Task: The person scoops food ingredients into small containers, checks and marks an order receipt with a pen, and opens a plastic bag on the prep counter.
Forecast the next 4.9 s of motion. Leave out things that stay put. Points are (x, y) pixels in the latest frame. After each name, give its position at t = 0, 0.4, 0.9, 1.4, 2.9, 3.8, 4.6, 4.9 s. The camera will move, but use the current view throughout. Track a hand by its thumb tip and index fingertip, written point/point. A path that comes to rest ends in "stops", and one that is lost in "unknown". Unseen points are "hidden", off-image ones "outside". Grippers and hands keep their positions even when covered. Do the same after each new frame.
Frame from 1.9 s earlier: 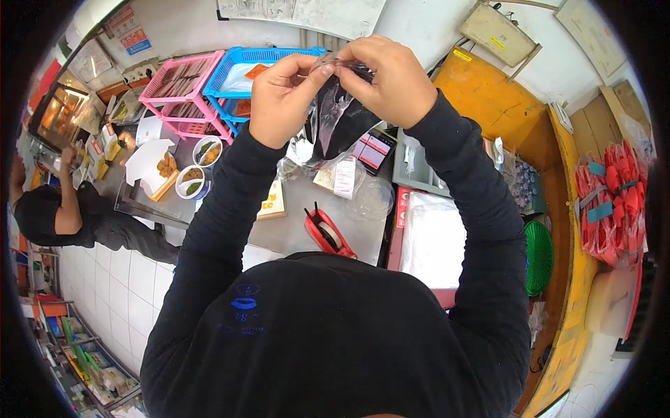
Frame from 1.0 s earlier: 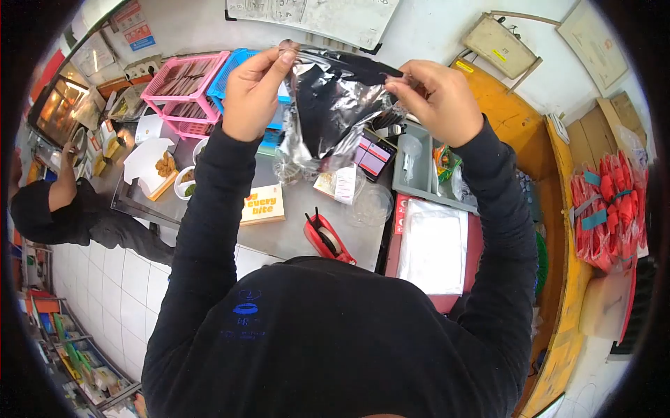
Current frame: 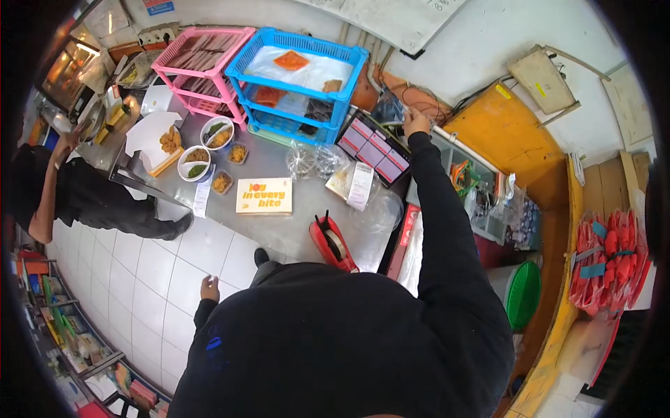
clear round plastic lid: (379, 211) (378, 210) (383, 216) (355, 399) outside stops
left hand: (215, 276)/(209, 276) (222, 298)/(215, 298) (220, 263)/(218, 259) (256, 284)/(258, 276) (247, 362)/(246, 352) (245, 372)/(246, 364) stops
right hand: (403, 112)/(407, 112) (385, 201)/(395, 192) (384, 222)/(390, 221) (345, 412)/(342, 411) outside outside outside outside

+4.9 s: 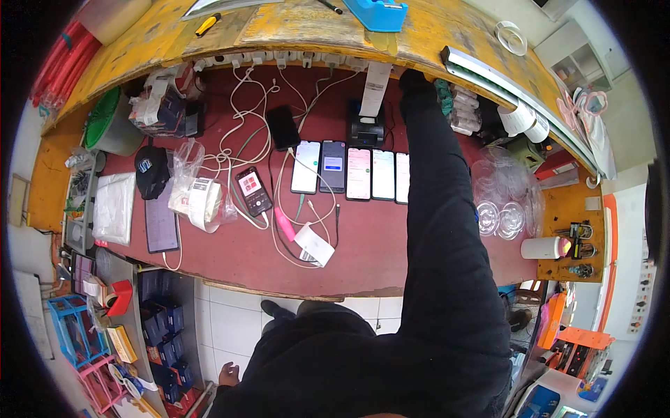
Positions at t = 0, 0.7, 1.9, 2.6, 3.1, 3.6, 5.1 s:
left hand: (235, 366)/(231, 363) (221, 384)/(219, 382) (180, 409)/(185, 409) (221, 417)/outside outside outside unknown
right hand: (394, 58)/(410, 52) (184, 311)/(179, 299) (127, 361)/(125, 359) unknown

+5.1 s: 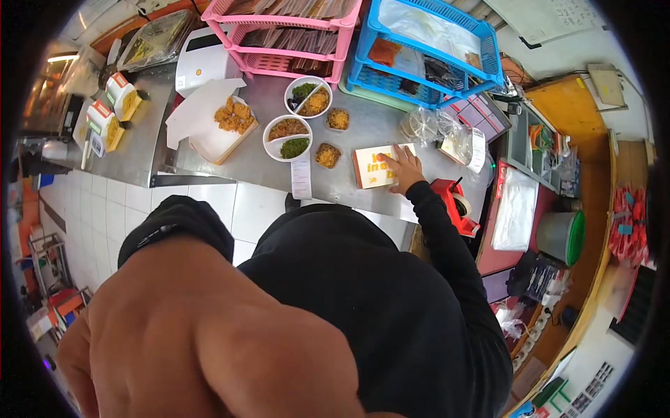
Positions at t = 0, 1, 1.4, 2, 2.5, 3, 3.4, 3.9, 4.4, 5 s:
closed food box with orange lettering: (383, 165) (402, 168) (403, 172) (403, 172) (403, 172) (403, 172) (403, 172) (407, 173) (390, 178) (400, 180)
black pen: hidden hidden hidden hidden hidden hidden hidden hidden (458, 190) (480, 193)
left hand: (136, 386)/(208, 375) (162, 159)/(195, 168) (181, 158)/(187, 157) (198, 148)/(206, 151) (209, 155)/(215, 159) (217, 168)/(222, 172) (231, 238)/(226, 234) (196, 238)/(193, 239) (223, 224)/(221, 225) (429, 166)/(426, 166)
right hand: (392, 191)/(382, 156) (394, 185)/(417, 160) (322, 151)/(326, 141) (290, 191)/(293, 178) (295, 187)/(300, 175) (294, 191)/(302, 167) (295, 200)/(297, 181) (379, 182)/(399, 171) (405, 182)/(427, 178) (478, 195)/(475, 190)

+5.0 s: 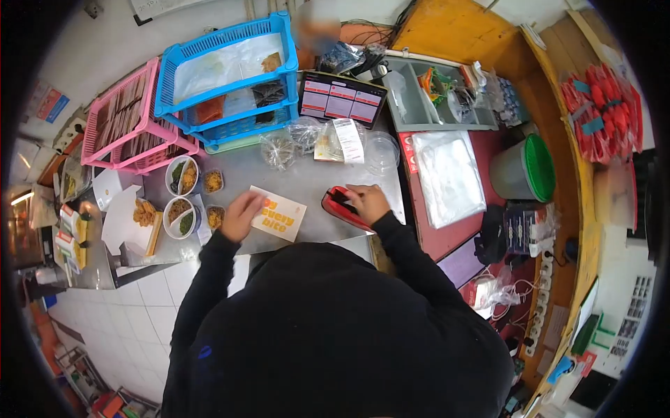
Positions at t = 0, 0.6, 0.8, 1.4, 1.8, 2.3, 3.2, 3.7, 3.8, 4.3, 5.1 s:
closed food box with orange lettering: (275, 213) (265, 208) (265, 208) (265, 208) (265, 208) (265, 208) (265, 208) (265, 208) (265, 208) (266, 206) (285, 184)
black pen: (339, 194) (409, 157) (400, 144) (377, 128) (373, 131) (370, 133) (378, 137) (385, 137) (390, 140) (401, 146) (386, 155)
left hand: (259, 200)/(263, 199) (351, 158)/(345, 154) (347, 161)/(338, 156) (353, 161)/(347, 157) (352, 161)/(347, 156) (352, 161)/(347, 155) (350, 163)/(346, 157) (350, 163)/(344, 158) (339, 165)/(331, 158) (299, 226)/(271, 193) (328, 175)/(321, 164)
right hand: (348, 194)/(349, 188) (402, 153)/(400, 152) (388, 143)/(384, 142) (363, 132)/(363, 132) (360, 132)/(359, 131) (358, 135)/(358, 133) (366, 136)/(366, 134) (372, 135)/(371, 134) (377, 137)/(376, 137) (389, 142)/(387, 142) (373, 152)/(372, 152)

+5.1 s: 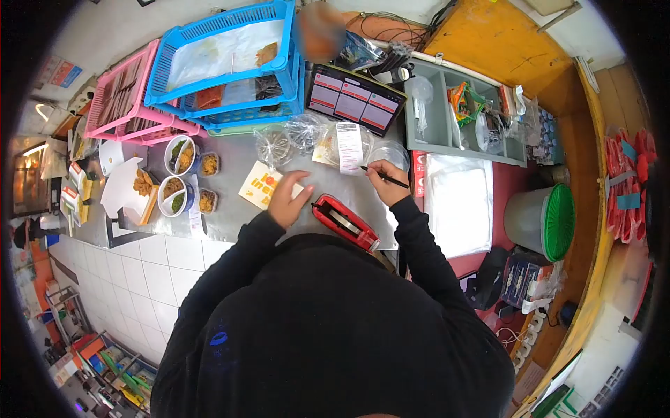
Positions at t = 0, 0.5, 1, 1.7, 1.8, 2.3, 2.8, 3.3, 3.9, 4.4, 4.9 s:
black pen: (385, 177) (378, 169) (385, 177) (378, 186) (377, 188) (332, 212) (315, 208) (315, 208) (315, 208) hidden hidden
clear plastic bag: (460, 205) (460, 205) (460, 205) (460, 205) (460, 205) (460, 205) (456, 206) (457, 202) (485, 210) (226, 266) (220, 270)
left hand: (311, 190)/(307, 176) (349, 191)/(350, 179) (346, 199)/(348, 186) (345, 200)/(347, 190) (347, 199)/(348, 189) (298, 187)/(302, 188) (283, 235)/(287, 200) (280, 234)/(274, 196) (245, 259)/(229, 217) (134, 289)/(153, 268) (148, 282)/(154, 277)
right hand: (370, 172)/(370, 170) (364, 164)/(366, 161) (370, 171)/(371, 169) (363, 182)/(366, 181) (363, 184)/(365, 183) (328, 217)/(330, 212) (451, 208)/(453, 206) (448, 205)/(450, 207) (402, 224)/(408, 234) (266, 262)/(266, 248) (246, 271)/(246, 259)

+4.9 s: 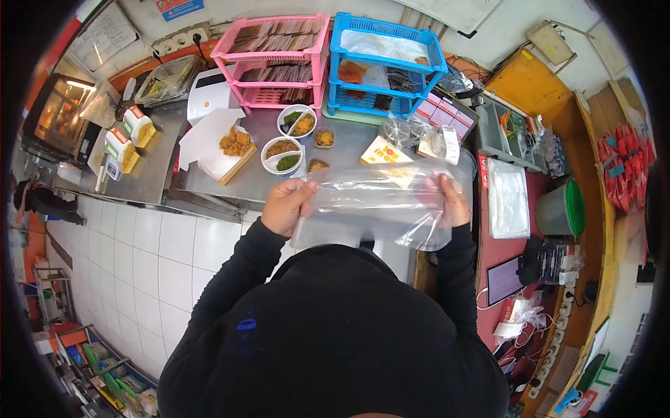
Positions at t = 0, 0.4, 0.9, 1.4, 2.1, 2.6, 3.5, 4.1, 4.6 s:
clear plastic bag: (375, 205) (334, 214) (295, 211) (284, 215) (279, 233) (278, 232) (295, 228) (295, 240) (329, 217)
left hand: (306, 193)/(313, 190) (284, 190)/(291, 195) (308, 202)/(313, 207) (297, 204)/(306, 209) (298, 222)/(308, 223) (297, 216)/(296, 226) (305, 224)/(307, 230) (302, 225)/(317, 229) (300, 202)/(302, 205)
right hand: (444, 176)/(435, 174) (399, 198)/(414, 185) (319, 217)/(317, 206) (316, 228)/(313, 218) (306, 237)/(307, 223) (307, 232)/(306, 221) (308, 238)/(312, 227) (312, 231)/(320, 233) (363, 189)/(365, 199)

